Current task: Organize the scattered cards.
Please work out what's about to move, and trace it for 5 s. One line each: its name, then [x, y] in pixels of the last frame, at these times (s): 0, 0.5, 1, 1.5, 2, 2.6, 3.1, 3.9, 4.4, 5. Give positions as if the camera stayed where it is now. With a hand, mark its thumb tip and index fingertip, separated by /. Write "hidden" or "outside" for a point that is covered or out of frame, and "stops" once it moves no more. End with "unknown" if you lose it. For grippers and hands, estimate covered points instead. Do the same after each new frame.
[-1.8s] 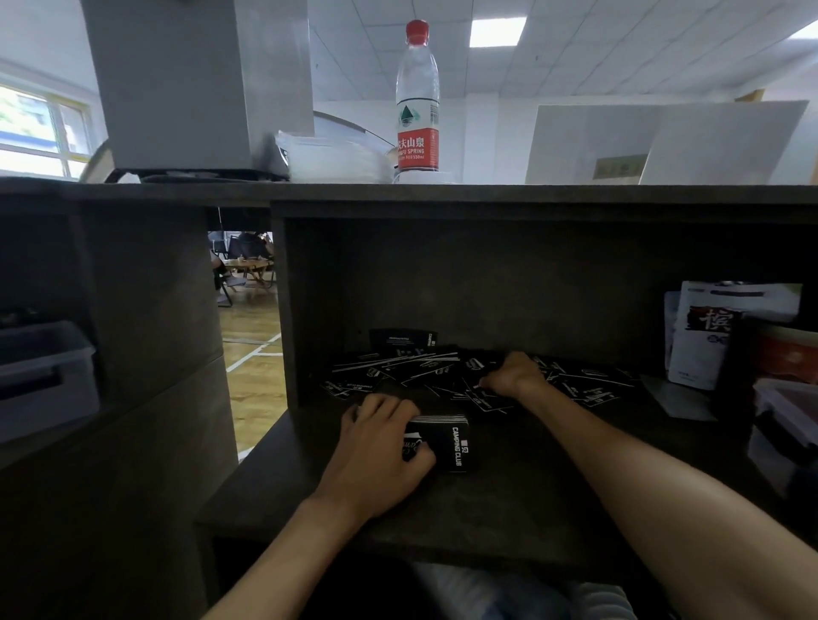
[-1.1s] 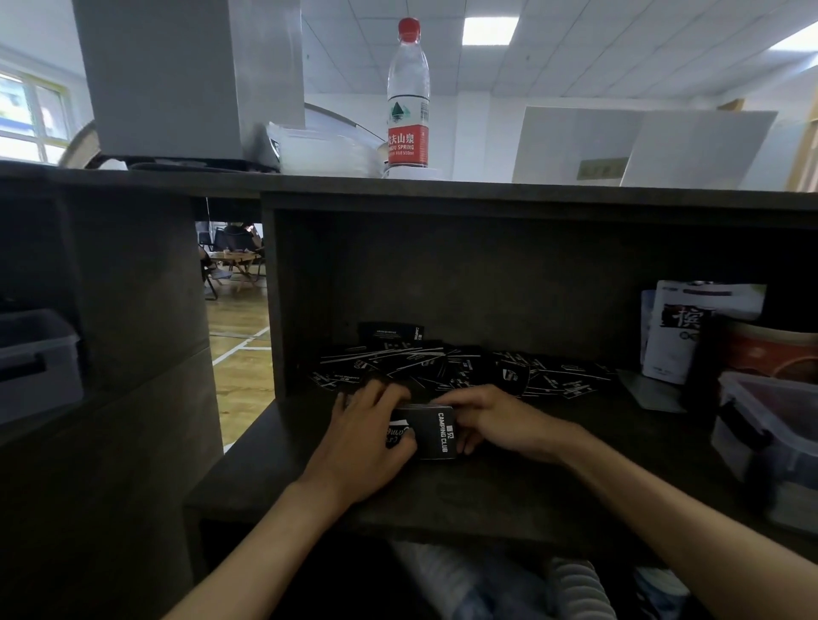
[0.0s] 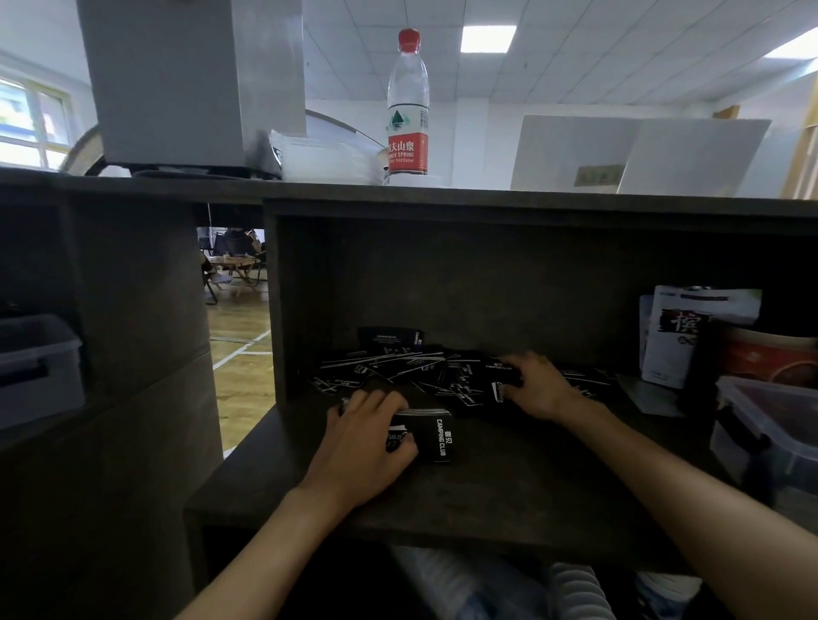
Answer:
stack of black cards: [410, 436] [412, 436] [418, 436] [513, 432] [557, 433] stops
black card: [500, 387] [494, 396] [426, 427] hidden hidden hidden hidden hidden hidden hidden
black card: hidden hidden hidden hidden hidden [494, 370] [537, 406] hidden hidden hidden
black card: hidden hidden hidden hidden hidden hidden hidden [494, 361] [545, 412] hidden
left hand: [413, 433]/[408, 414] [417, 435]/[414, 399] [421, 441]/[410, 393] [504, 433]/[511, 393] [553, 414]/[572, 412] [492, 381]/[472, 373] [505, 391]/[532, 392] [478, 364]/[474, 374] [518, 395]/[533, 399] [506, 377]/[481, 369]
right hand: [501, 390]/[501, 360] [513, 361]/[510, 357] [455, 435]/[434, 415] [527, 435]/[521, 396] [571, 444]/[556, 410] [583, 441]/[569, 414] [559, 438]/[578, 382] [559, 435]/[565, 401] [559, 436]/[575, 379] [556, 437]/[561, 397]

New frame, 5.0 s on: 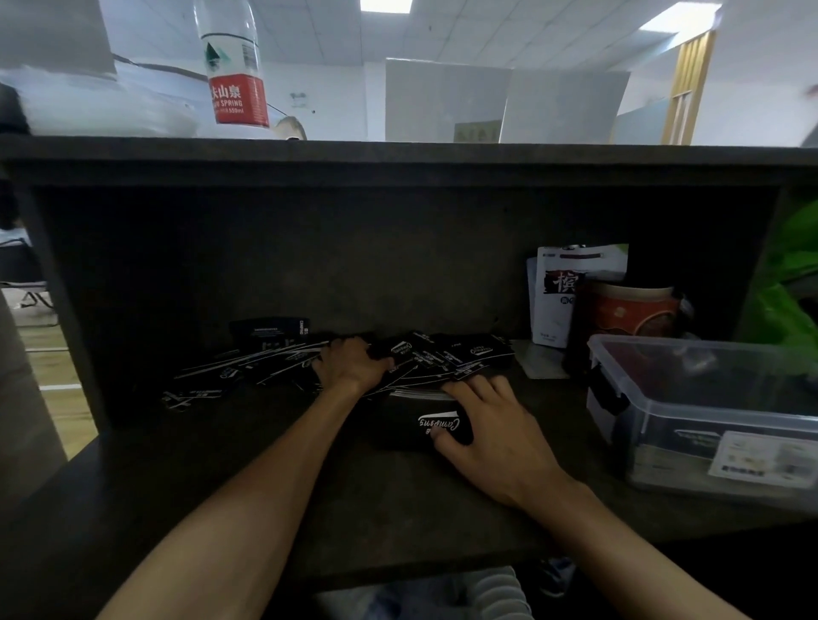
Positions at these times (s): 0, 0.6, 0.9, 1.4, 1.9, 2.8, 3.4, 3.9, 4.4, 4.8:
stack of black cards: [431, 419] [432, 418] [430, 420] [423, 418] [414, 420] [437, 422] stops
black card: [395, 350] [390, 355] [402, 381] hidden hidden hidden hidden hidden hidden hidden
black card: hidden hidden hidden hidden hidden hidden [375, 354] [426, 395] hidden hidden
black card: hidden hidden hidden hidden hidden hidden hidden hidden [385, 361] [416, 387]
left hand: [394, 359]/[370, 354] [356, 348]/[357, 354] [369, 352]/[375, 361] [377, 346]/[363, 345] [372, 367]/[361, 348] [420, 377]/[433, 377] [346, 359]/[341, 351] [403, 378]/[420, 387] [368, 378]/[347, 366] [387, 375]/[401, 367]
right hand: [430, 425]/[440, 378] [431, 424]/[440, 377] [429, 429]/[439, 374] [415, 425]/[435, 389] [405, 430]/[427, 397] [426, 428]/[443, 384] [427, 422]/[444, 388] [428, 427]/[445, 380] stops

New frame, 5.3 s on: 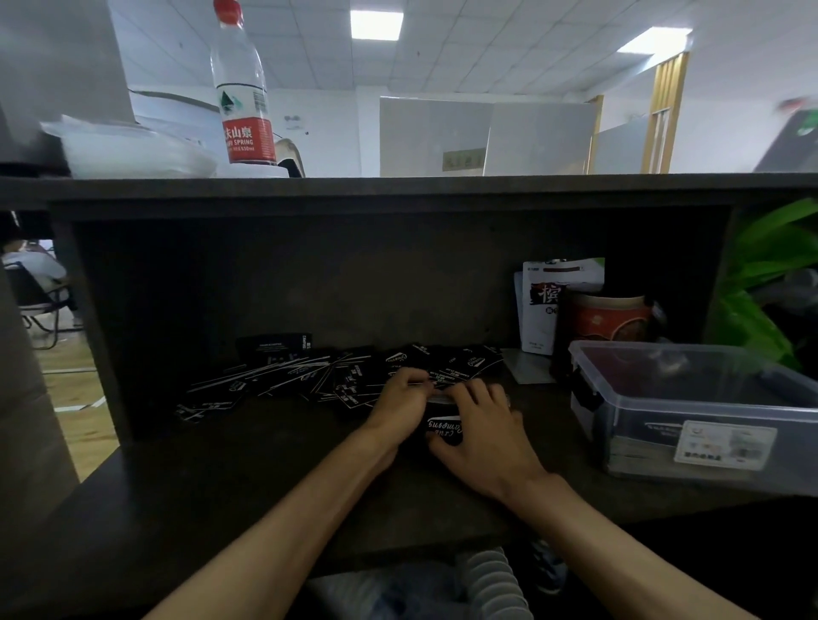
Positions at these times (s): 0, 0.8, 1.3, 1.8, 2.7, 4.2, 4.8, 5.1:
stack of black cards: [442, 422] [454, 422] [451, 422] [453, 425] [445, 424] [425, 427] [419, 426] [418, 430]
black card: hidden hidden hidden hidden [380, 395] [403, 393] hidden hidden
left hand: [430, 383]/[435, 375] [455, 384]/[458, 366] [400, 398]/[395, 383] [389, 387]/[387, 358] [380, 370]/[388, 358] [370, 406]/[394, 394] [350, 395]/[322, 383] [356, 406]/[335, 389]
right hand: [425, 432]/[440, 392] [443, 431]/[455, 391] [441, 430]/[455, 393] [438, 432]/[451, 398] [430, 435]/[445, 392] [411, 440]/[425, 394] [406, 434]/[420, 390] [405, 439]/[417, 392]

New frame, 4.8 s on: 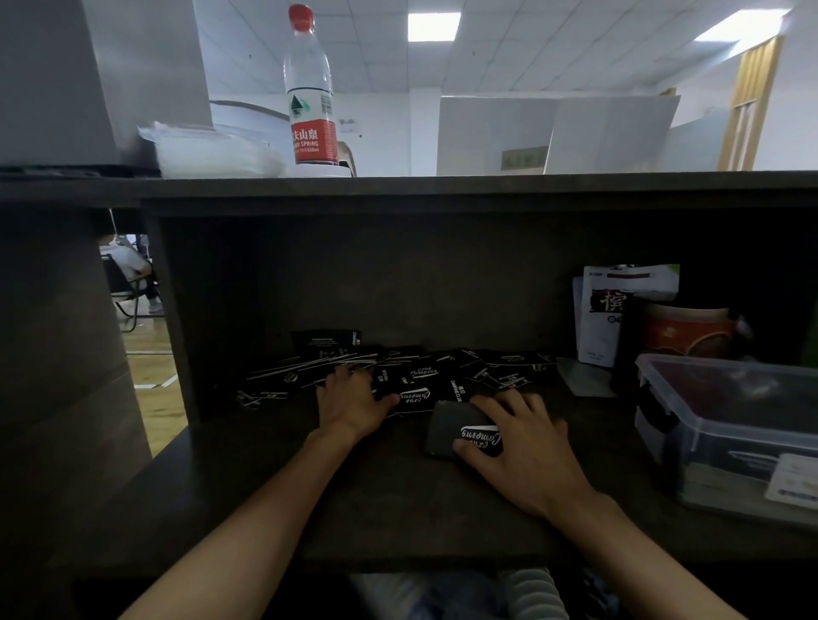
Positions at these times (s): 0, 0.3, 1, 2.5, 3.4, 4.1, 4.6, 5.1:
black card: [417, 396] [417, 407] [455, 403] hidden hidden hidden hidden hidden
black card: hidden hidden hidden [386, 393] [423, 376] [420, 340] [452, 409] hidden
left hand: [398, 394]/[371, 380] [403, 405]/[383, 387] [432, 401]/[445, 396] [369, 400]/[335, 407] [406, 368]/[407, 362] [400, 338]/[392, 312] [415, 406]/[438, 421] [425, 383]/[407, 360]

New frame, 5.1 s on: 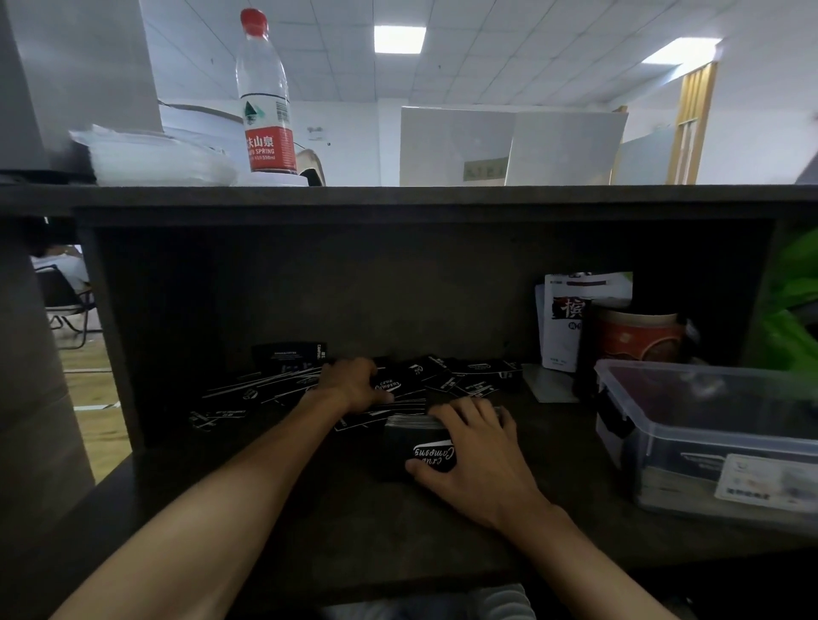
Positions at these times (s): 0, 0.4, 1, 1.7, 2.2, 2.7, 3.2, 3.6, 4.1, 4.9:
black card: [387, 386] [369, 386] [417, 421] hidden hidden hidden hidden hidden hidden hidden
black card: hidden hidden [382, 396] [384, 384] [383, 378] hidden hidden hidden hidden hidden
black card: hidden hidden hidden hidden hidden [386, 394] [385, 394] [378, 388] [371, 366] hidden
left hand: [392, 396]/[373, 372] [365, 367]/[362, 371] [380, 431]/[404, 432] [380, 389]/[370, 376] [381, 401]/[360, 341] [358, 387]/[377, 385] [387, 404]/[369, 387] [369, 369]/[374, 371] [354, 359]/[346, 329] [412, 402]/[417, 397]

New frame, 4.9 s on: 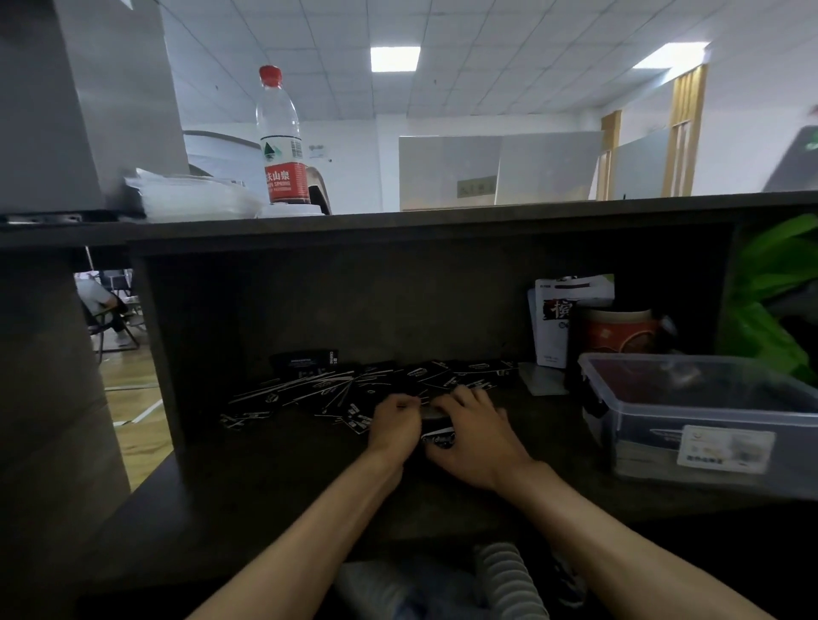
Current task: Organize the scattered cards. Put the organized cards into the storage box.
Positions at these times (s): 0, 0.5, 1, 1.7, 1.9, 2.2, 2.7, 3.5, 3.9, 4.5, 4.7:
stack of black cards: [436, 428] [440, 427] [581, 319] [692, 402] [682, 404] [663, 405] stops
black card: hidden hidden hidden hidden hidden hidden [392, 399] [411, 388] [445, 423] stops
left hand: [416, 397]/[421, 392] [413, 399]/[429, 394] [475, 408]/[474, 402] [640, 468]/[603, 398] [640, 467]/[600, 401] [631, 467]/[590, 390] [385, 418]/[366, 399] [408, 424]/[393, 386] [385, 418]/[369, 390] [386, 419]/[370, 391] [380, 419]/[360, 380]
right hand: [422, 441]/[428, 397] [440, 442]/[443, 397] [586, 318]/[588, 300] [661, 411]/[653, 408] [653, 409]/[653, 417] [646, 392]/[643, 395] [440, 413]/[435, 417] [431, 407]/[426, 397] [464, 415]/[456, 401] [451, 419]/[459, 411] [450, 417]/[459, 409]

